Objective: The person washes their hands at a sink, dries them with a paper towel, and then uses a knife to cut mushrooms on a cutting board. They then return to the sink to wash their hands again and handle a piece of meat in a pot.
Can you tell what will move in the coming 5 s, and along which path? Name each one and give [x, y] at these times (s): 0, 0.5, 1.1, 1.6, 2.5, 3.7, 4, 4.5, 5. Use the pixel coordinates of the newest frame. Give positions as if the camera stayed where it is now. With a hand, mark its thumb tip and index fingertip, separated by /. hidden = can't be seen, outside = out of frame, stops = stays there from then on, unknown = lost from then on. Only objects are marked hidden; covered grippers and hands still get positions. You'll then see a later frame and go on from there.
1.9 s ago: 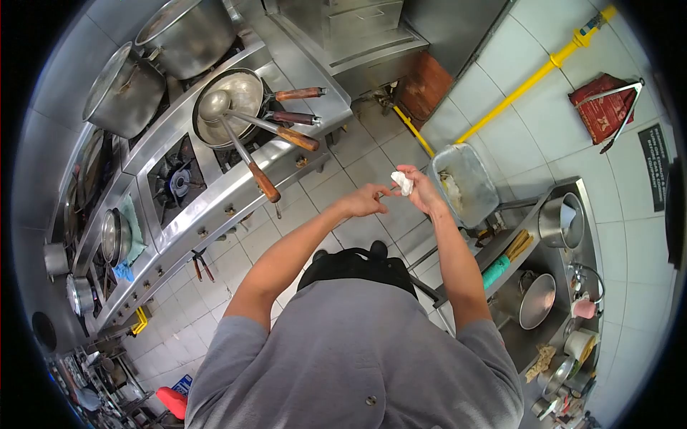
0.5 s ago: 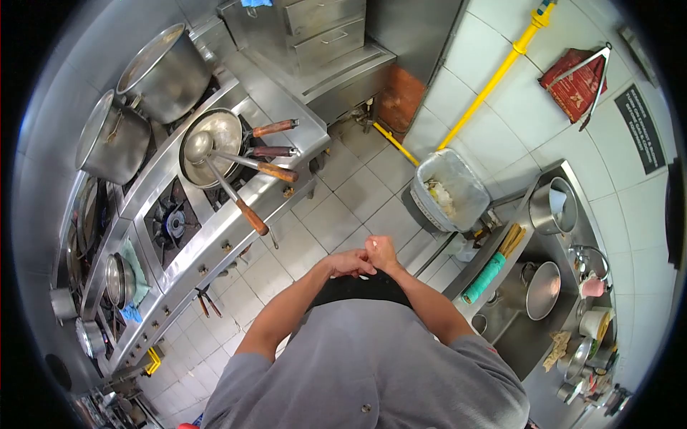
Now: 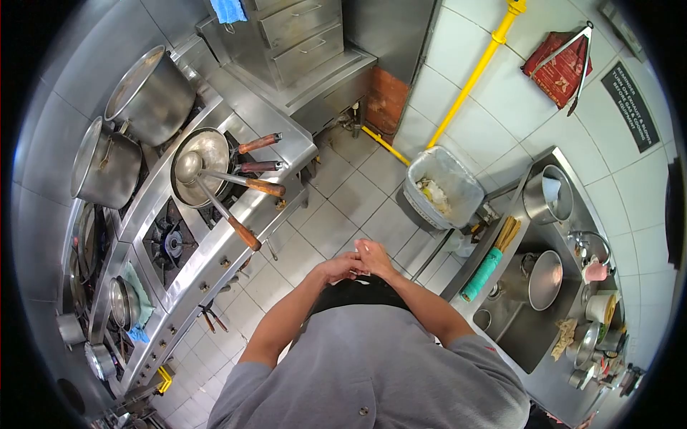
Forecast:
crumpled white paper towel: [358, 247] [351, 245] [374, 233] [370, 237] [328, 241] hidden hidden hidden hidden
left hand: [368, 268]/[369, 264] [363, 262]/[364, 255] [303, 253]/[303, 231] [305, 258]/[306, 238] [318, 246]/[322, 243] [306, 303]/[302, 298] [317, 317]/[312, 310] [321, 327]/[318, 312] [405, 331]/[398, 324]
right hand: [358, 242]/[361, 253] [351, 234]/[355, 242] [371, 226]/[375, 231] [367, 228]/[369, 235] [332, 238]/[323, 233] [470, 187]/[470, 183] [472, 194]/[472, 189] [518, 266]/[516, 262] [545, 305]/[544, 301]

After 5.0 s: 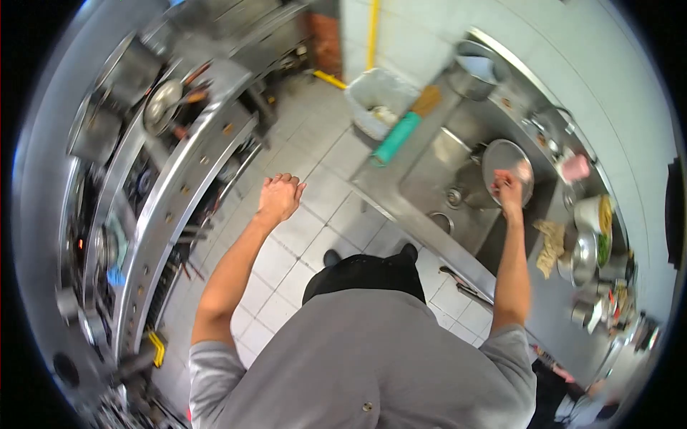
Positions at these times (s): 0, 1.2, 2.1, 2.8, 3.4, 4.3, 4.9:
chrome faucet handle: [552, 147] [537, 126] stops
left hand: [302, 188]/[296, 184] [472, 126]/[473, 120] [480, 136]/[480, 130] [474, 138]/[478, 130] [474, 138]/[478, 130] [473, 139]/[478, 130] [485, 134]/[484, 123]
right hand: [497, 177]/[494, 173] [550, 123]/[551, 119] [491, 120]/[486, 117] [484, 124]/[476, 122] [484, 124]/[476, 125] [484, 125]/[474, 126] [487, 119]/[482, 116]

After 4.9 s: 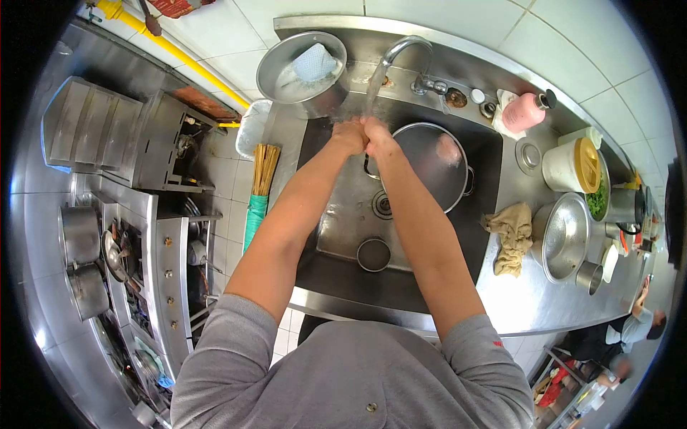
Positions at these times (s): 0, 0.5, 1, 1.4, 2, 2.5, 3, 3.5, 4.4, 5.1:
left hand: [364, 144]/[361, 126] [359, 155]/[359, 129] [363, 156]/[363, 131] [362, 156]/[362, 132] [360, 156]/[361, 131] [361, 153]/[363, 129] [357, 153]/[360, 128] [358, 133]/[362, 127] stops
right hand: [361, 119]/[354, 118] [360, 123]/[352, 124] [362, 126]/[356, 128] [365, 124]/[356, 130] [363, 125]/[356, 130] [367, 122]/[357, 127] [363, 124]/[356, 127] [374, 126]/[374, 128] [379, 114]/[379, 123] [368, 111]/[369, 116]

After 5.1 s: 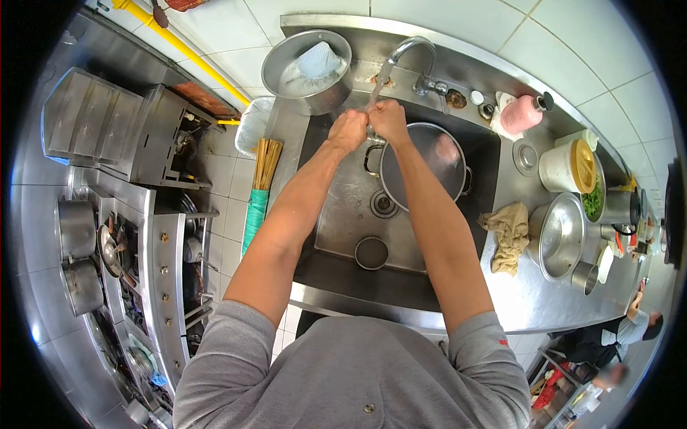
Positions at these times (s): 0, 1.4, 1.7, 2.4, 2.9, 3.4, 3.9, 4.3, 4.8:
left hand: [358, 129]/[362, 126] [362, 128]/[363, 126] [366, 131]/[366, 130] [363, 137]/[369, 112] [361, 163]/[360, 125] [365, 159]/[365, 121] unknown
right hand: [370, 109]/[371, 114] [396, 130]/[396, 128] [410, 141]/[412, 142] [375, 132]/[373, 139] [354, 135]/[348, 137] [361, 123]/[354, 130] [362, 119]/[354, 125] [365, 117]/[361, 126] [366, 116]/[360, 125]

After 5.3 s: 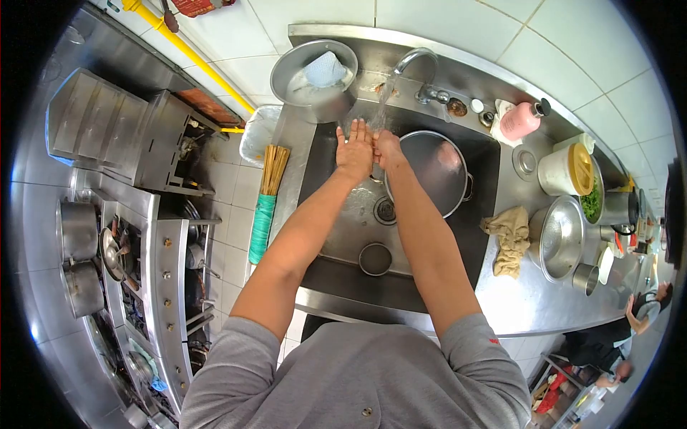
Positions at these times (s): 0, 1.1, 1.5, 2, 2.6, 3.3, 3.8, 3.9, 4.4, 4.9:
left hand: [365, 159]/[367, 125] [370, 173]/[369, 132] [366, 173]/[365, 136] [371, 163]/[371, 129] [371, 158]/[369, 126] [374, 164]/[373, 129] [373, 159]/[374, 125] [372, 159]/[374, 125] [370, 154]/[378, 123] [367, 146]/[377, 122]
right hand: [379, 132]/[368, 135] [363, 138]/[358, 144] [361, 139]/[363, 145] [372, 128]/[366, 134] [371, 126]/[366, 133] [375, 127]/[374, 129] [376, 122]/[370, 128] [376, 121]/[370, 128] [381, 123]/[375, 132] [402, 126]/[405, 136]

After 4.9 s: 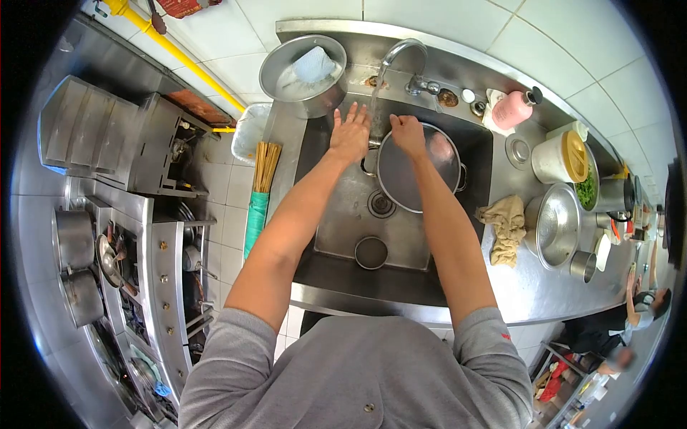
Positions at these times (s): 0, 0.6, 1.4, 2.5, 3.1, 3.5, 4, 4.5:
left hand: [359, 140]/[367, 115] [363, 150]/[370, 118] [339, 178]/[353, 154] [360, 122]/[364, 119] [366, 117]/[370, 114] [379, 115]/[378, 113] [383, 112]/[375, 113] [384, 108]/[373, 113]
right hand: [393, 118]/[396, 128] [439, 116]/[441, 111] [417, 161]/[421, 169] [444, 231]/[445, 230] stops

